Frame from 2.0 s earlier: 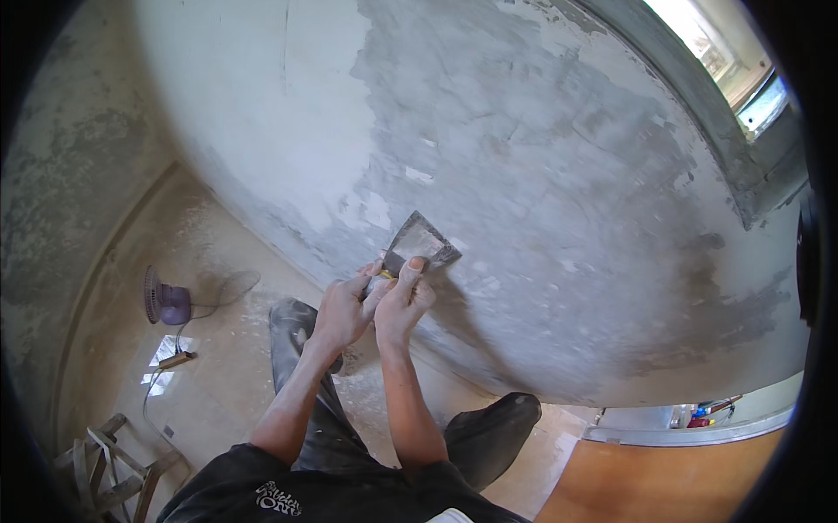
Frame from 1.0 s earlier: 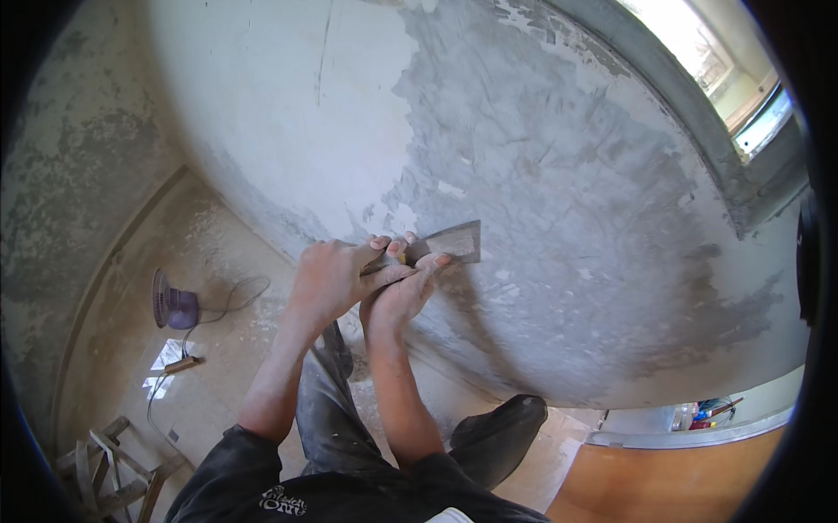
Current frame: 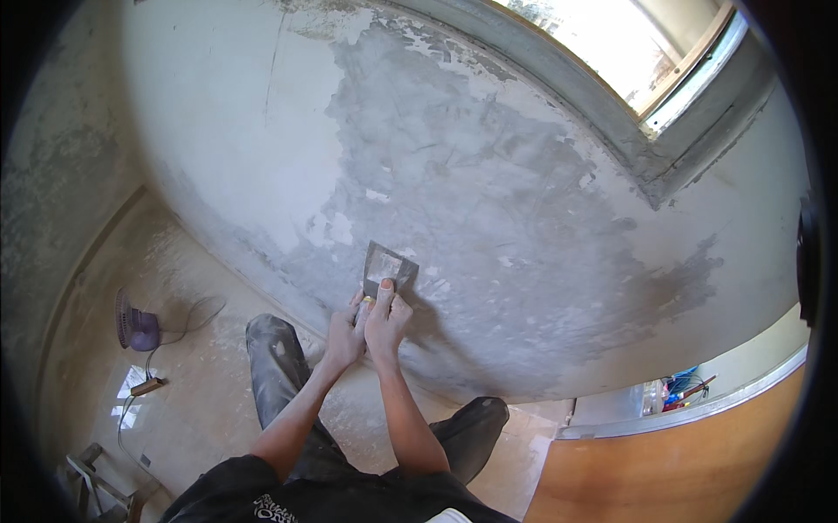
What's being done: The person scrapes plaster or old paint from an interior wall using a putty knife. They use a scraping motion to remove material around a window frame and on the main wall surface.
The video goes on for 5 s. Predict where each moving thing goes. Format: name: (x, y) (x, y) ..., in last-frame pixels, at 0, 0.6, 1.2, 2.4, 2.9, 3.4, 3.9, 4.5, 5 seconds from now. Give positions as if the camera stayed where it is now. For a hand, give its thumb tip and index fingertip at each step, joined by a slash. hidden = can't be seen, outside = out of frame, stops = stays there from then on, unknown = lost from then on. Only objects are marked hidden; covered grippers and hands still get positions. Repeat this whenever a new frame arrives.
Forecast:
metal putty knife with black and yellow handle: (385, 276) (386, 276) (380, 279) (350, 206) (340, 243) (365, 246) (351, 223) (374, 240) (368, 232)
left hand: (367, 304)/(368, 296) (373, 310)/(371, 299) (370, 308)/(383, 315) (338, 234)/(323, 262) (335, 266)/(341, 299) (359, 266)/(388, 299) (356, 252)/(386, 287) (372, 266)/(398, 294) (362, 256)/(382, 284)
right hand: (383, 281)/(372, 306) (385, 282)/(375, 307) (377, 293)/(373, 289) (381, 387)/(374, 383) (389, 388)/(383, 384) (407, 367)/(417, 344) (367, 278)/(374, 253) (378, 297)/(386, 271) (368, 279)/(374, 263)

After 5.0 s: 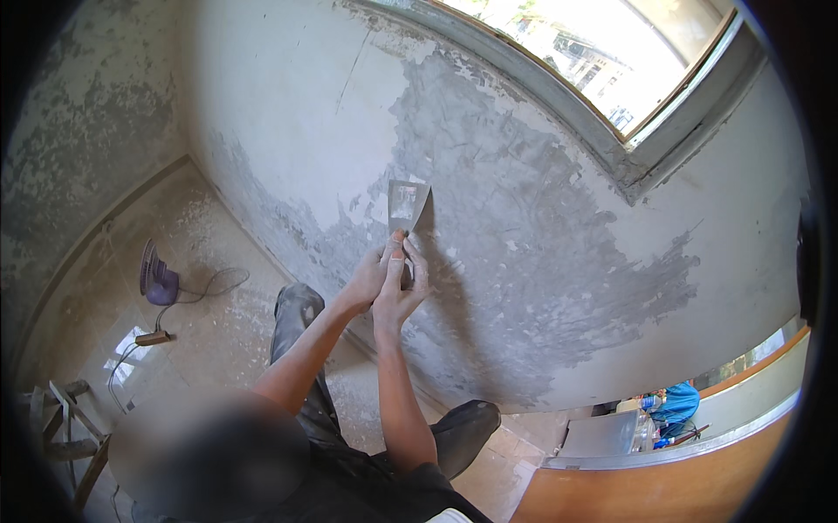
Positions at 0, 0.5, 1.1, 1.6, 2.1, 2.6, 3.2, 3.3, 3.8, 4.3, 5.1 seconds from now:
metal putty knife with black and yellow handle: (405, 216) (394, 203) (401, 181) (408, 320) (471, 358) (527, 345) (550, 336) (551, 323) (595, 276) (600, 278) (592, 305)
left hand: (396, 235)/(408, 265) (382, 221)/(388, 243) (393, 200)/(406, 231) (398, 337)/(400, 350) (436, 385)/(429, 392) (482, 333)/(482, 324) (594, 126)/(594, 115) (589, 123)/(591, 113) (595, 125)/(595, 117) stops
right hand: (399, 252)/(405, 242) (385, 233)/(385, 231) (406, 216)/(401, 214) (404, 344)/(396, 339) (461, 371)/(450, 363) (509, 370)/(522, 353) (520, 364)/(554, 351) (527, 349)/(566, 339) (566, 305)/(606, 292) (572, 305)/(612, 292) (568, 324)/(609, 317)

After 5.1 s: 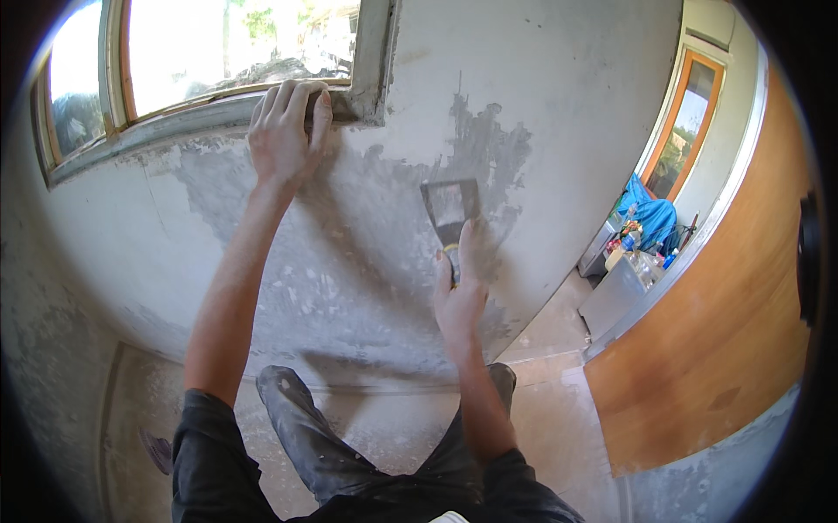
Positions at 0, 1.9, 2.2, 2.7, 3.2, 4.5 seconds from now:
metal putty knife with black and yellow handle: (450, 222) (432, 223) (423, 182) (410, 190) (417, 175) (455, 190)
right hand: (445, 253)/(474, 219) (423, 252)/(452, 215) (414, 221)/(446, 183) (400, 229)/(433, 189) (406, 217)/(439, 181) (444, 231)/(478, 196)

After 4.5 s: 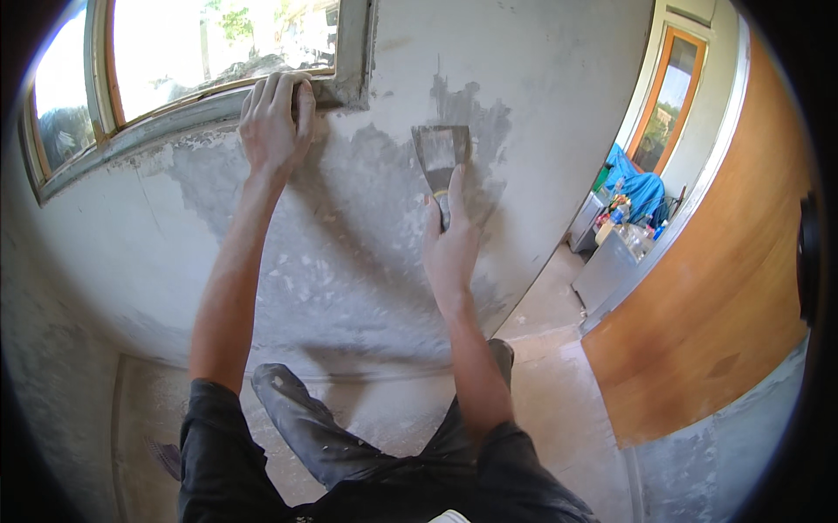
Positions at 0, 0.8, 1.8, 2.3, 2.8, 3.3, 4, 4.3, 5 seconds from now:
metal putty knife with black and yellow handle: (441, 169) (442, 191) (466, 169) (477, 151) (475, 138) (468, 142) (458, 93) (458, 164) (453, 118)
right hand: (432, 208)/(463, 173) (433, 220)/(464, 187) (455, 205)/(484, 173) (465, 181)/(494, 152) (468, 170)/(499, 140) (462, 175)/(493, 145) (453, 139)/(479, 106) (451, 196)/(477, 162) (449, 164)/(477, 130)

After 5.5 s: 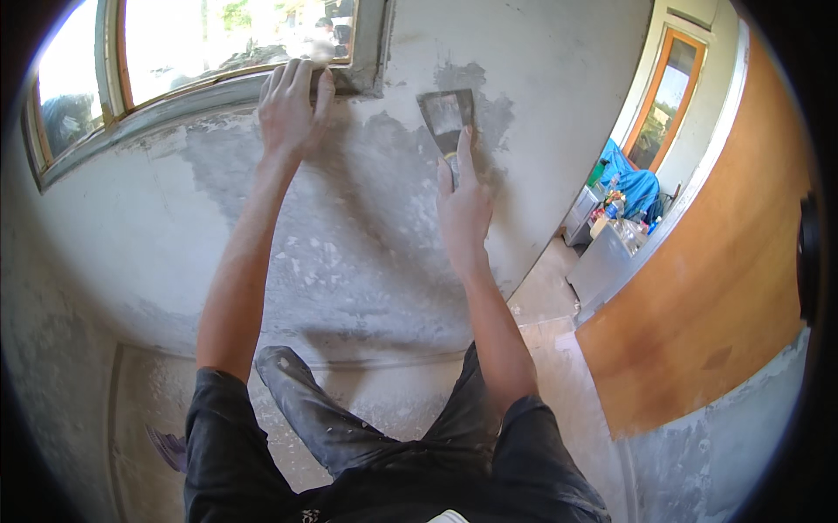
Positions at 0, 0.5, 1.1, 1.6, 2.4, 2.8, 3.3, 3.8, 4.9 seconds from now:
metal putty knife with black and yellow handle: (449, 131) (450, 137) (426, 80) (404, 324) (437, 281) (459, 228) (468, 173) (464, 156) (458, 196)
left hand: (324, 75)/(318, 69) (326, 71)/(321, 68) (326, 73)/(322, 70) (323, 74)/(320, 69) (315, 75)/(308, 72) (318, 74)/(312, 72) (314, 78)/(309, 73) (310, 77)/(305, 74) (307, 78)/(299, 70)
right hand: (441, 169)/(470, 136) (448, 173)/(475, 139) (415, 128)/(445, 95) (401, 343)/(417, 322) (430, 311)/(453, 289) (454, 262)/(479, 233) (463, 210)/(487, 181) (454, 197)/(483, 170) (449, 229)/(479, 201)

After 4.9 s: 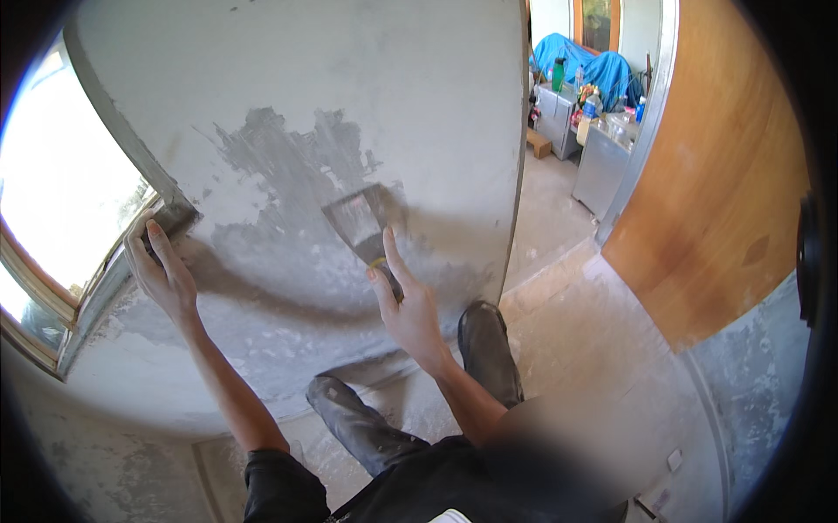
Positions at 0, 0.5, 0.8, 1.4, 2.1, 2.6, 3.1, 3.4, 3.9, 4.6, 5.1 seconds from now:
metal putty knife with black and yellow handle: (365, 233) (370, 236) (373, 236) (366, 230) (362, 181) (351, 100) (398, 353) (397, 341) (407, 350) (356, 219) (303, 257)
left hand: (151, 227)/(149, 212) (149, 227)/(147, 212) (150, 224)/(150, 212) (149, 228)/(147, 215) (151, 228)/(149, 216) (152, 223)/(151, 212) (156, 222)/(153, 213) (160, 221)/(156, 215) (153, 234)/(147, 223) (167, 261)/(161, 249) (188, 265)/(174, 236)
right hand: (372, 275)/(392, 226) (373, 278)/(395, 230) (382, 276)/(402, 230) (370, 269)/(394, 219) (370, 234)/(393, 181) (357, 163)/(387, 105) (407, 375)/(414, 345) (407, 372)/(412, 339) (414, 376)/(420, 353) (346, 272)/(388, 211) (276, 280)/(314, 259)

